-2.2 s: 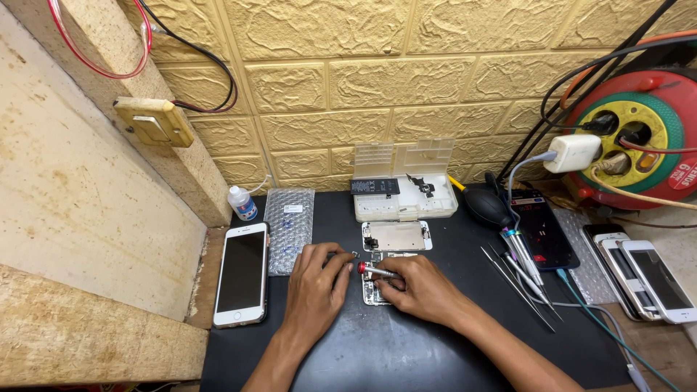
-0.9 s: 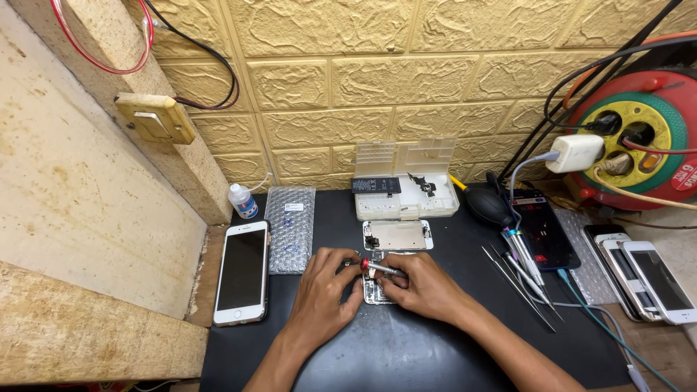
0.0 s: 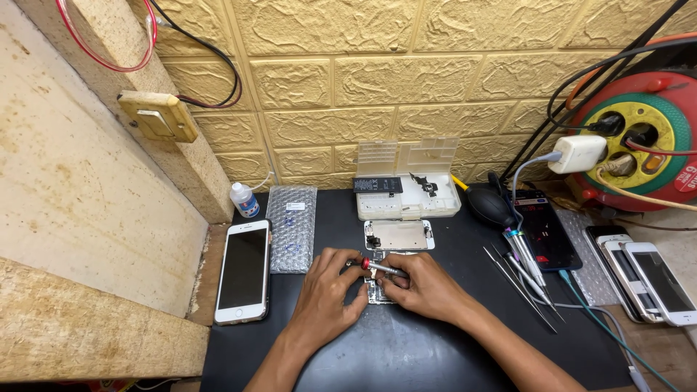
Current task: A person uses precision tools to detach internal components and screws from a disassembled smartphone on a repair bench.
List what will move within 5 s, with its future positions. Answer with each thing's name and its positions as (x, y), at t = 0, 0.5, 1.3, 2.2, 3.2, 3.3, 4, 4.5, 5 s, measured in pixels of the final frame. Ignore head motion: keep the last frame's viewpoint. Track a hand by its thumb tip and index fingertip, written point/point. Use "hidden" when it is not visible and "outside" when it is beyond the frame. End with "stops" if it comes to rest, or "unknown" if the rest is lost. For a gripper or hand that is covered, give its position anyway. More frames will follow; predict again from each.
silver precision screwdriver with red cap: (386, 269) (390, 257) (397, 242) (397, 242) (411, 237) (405, 257) (394, 271) (393, 271) (395, 250)
left hand: (364, 285)/(366, 275) (369, 282)/(368, 279) (369, 286)/(369, 278) (369, 285)/(369, 276) (369, 287)/(369, 276) (369, 287)/(370, 276) (349, 281)/(366, 270) (359, 281)/(366, 273) (360, 283)/(369, 277)
right hand: (385, 283)/(386, 286) (386, 264)/(378, 270) (394, 243)/(395, 238) (396, 242)/(396, 238) (406, 244)/(397, 243) (396, 264)/(385, 266) (381, 282)/(382, 286) (384, 283)/(379, 282) (392, 255)/(384, 261)

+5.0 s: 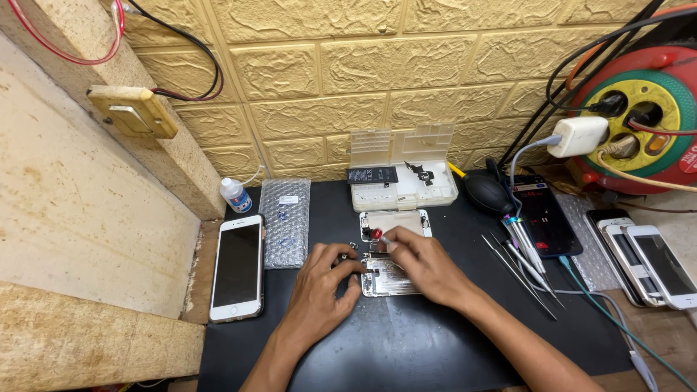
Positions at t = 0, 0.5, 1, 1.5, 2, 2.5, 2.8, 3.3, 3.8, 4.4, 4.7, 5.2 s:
silver precision screwdriver with red cap: (390, 243) (400, 232) (406, 251) (407, 272) stops
left hand: (355, 277)/(363, 271) (354, 274)/(363, 260) (381, 298)/(365, 258) (381, 300)/(368, 258) (382, 298)/(369, 257) (381, 299)/(368, 255) (380, 299)/(368, 256) (382, 299)/(368, 258) (383, 299)/(369, 267) (381, 300)/(364, 264) (381, 301)/(362, 268) (381, 300)/(360, 269)
right hand: (387, 247)/(379, 254) (401, 233)/(398, 225) (422, 254)/(412, 249) (404, 278)/(404, 271) (400, 275)/(400, 268) (400, 276)/(400, 269) (400, 276)/(399, 268) (400, 277)/(399, 268) (399, 277)/(399, 270) (399, 275)/(399, 268) stops

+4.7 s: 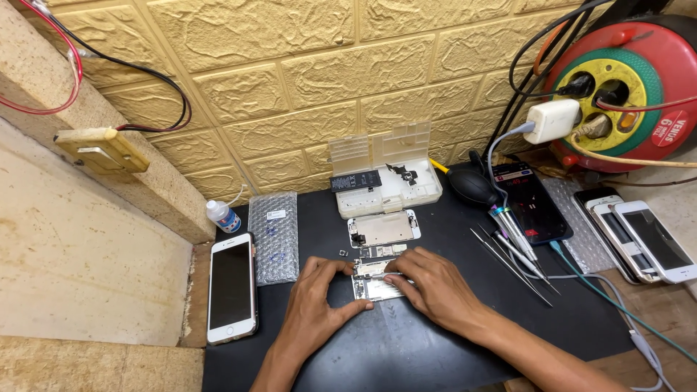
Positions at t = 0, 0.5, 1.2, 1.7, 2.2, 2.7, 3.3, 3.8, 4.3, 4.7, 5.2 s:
silver precision screwdriver with red cap: (390, 274) (391, 272) (391, 272) (391, 273) (391, 272) (392, 273) (393, 271) (394, 272) (394, 269) (396, 267) (402, 261)
left hand: (372, 306)/(351, 275) (372, 305)/(350, 276) (372, 305)/(350, 274) (372, 305)/(350, 273) (372, 306)/(350, 274) (372, 306)/(351, 272) (373, 301)/(355, 265) (355, 281)/(354, 276) (326, 262)/(326, 256) (324, 266)/(328, 255) (344, 274)/(350, 262)
right hand: (385, 279)/(388, 272) (388, 278)/(388, 267) (390, 279)/(390, 267) (389, 280)/(389, 268) (390, 280)/(391, 269) (391, 280)/(391, 269) (394, 278)/(394, 268) (394, 278)/(394, 268) (394, 275)/(395, 266) stops

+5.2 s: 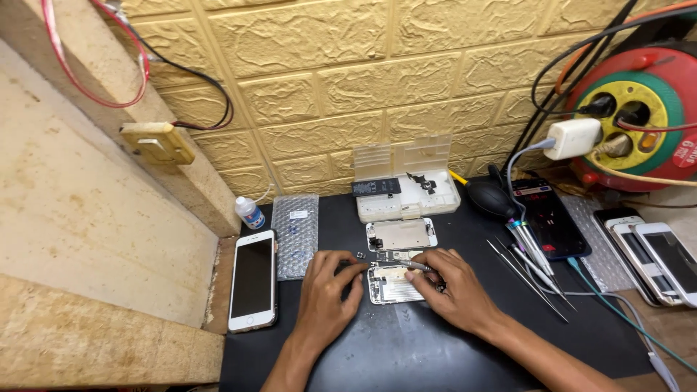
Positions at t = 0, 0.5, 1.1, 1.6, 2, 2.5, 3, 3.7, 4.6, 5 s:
silver precision screwdriver with red cap: (416, 266) (379, 274) (381, 274) stops
left hand: (359, 275)/(365, 264) (350, 276)/(358, 264) (355, 278)/(363, 268) (357, 284)/(368, 272) (356, 283)/(368, 270) (356, 281)/(367, 271) (355, 281)/(367, 271) (355, 282)/(368, 271) (366, 284)/(369, 274) (367, 281)/(369, 277)
right hand: (410, 275)/(412, 271) (375, 285)/(374, 276) (379, 282)/(378, 281) (381, 283)/(378, 281) (384, 282)/(378, 281) (390, 281)/(381, 282) (390, 279)/(380, 279) (392, 278)/(382, 280) (390, 278)/(378, 274) (392, 281)/(380, 280)

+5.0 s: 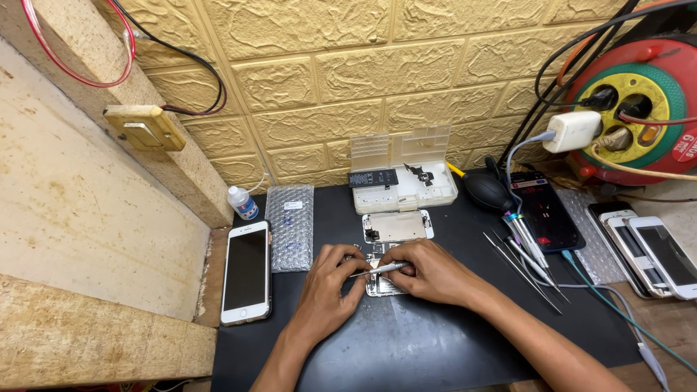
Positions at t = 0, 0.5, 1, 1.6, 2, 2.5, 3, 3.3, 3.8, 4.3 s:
silver precision screwdriver with red cap: (384, 268) (385, 271) (382, 277) (399, 252) (433, 257) (398, 249) (397, 257) (397, 258) (389, 269) (385, 270)
left hand: (367, 274)/(369, 270) (368, 278)/(370, 275) (364, 281)/(368, 278) (364, 272)/(368, 260) (358, 270)/(364, 260) (336, 260)/(341, 252) (348, 261)/(349, 251) (346, 259)/(347, 251) (348, 260)/(349, 246) (351, 264)/(352, 249)
right hand: (393, 274)/(380, 273) (389, 276)/(382, 280) (390, 287)/(377, 279) (406, 262)/(402, 253) (422, 265)/(413, 252) (393, 261)/(416, 221) (390, 268)/(408, 229) (390, 269)/(409, 233) (382, 282)/(396, 252) (380, 282)/(390, 252)

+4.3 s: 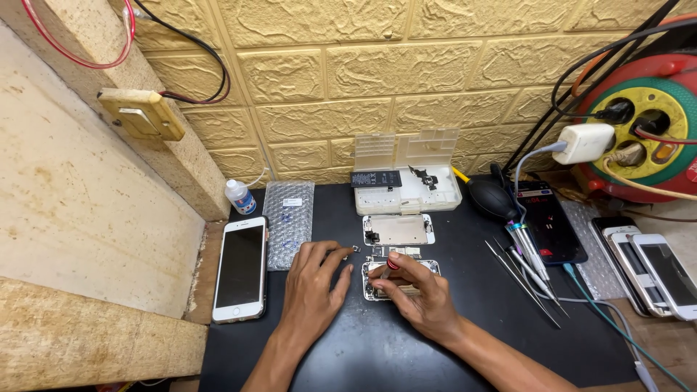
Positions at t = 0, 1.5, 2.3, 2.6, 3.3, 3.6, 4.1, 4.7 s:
silver precision screwdriver with red cap: (384, 274) (380, 275) (391, 262) (404, 251) stops
left hand: (348, 266)/(350, 250) (332, 266)/(338, 250) (347, 272)/(352, 259) (370, 294)/(371, 281) (335, 262)/(336, 253) (339, 266)/(343, 253) stops
right hand: (378, 286)/(391, 256) (378, 289)/(386, 255) (380, 281)/(402, 234) (388, 270)/(420, 223) stops

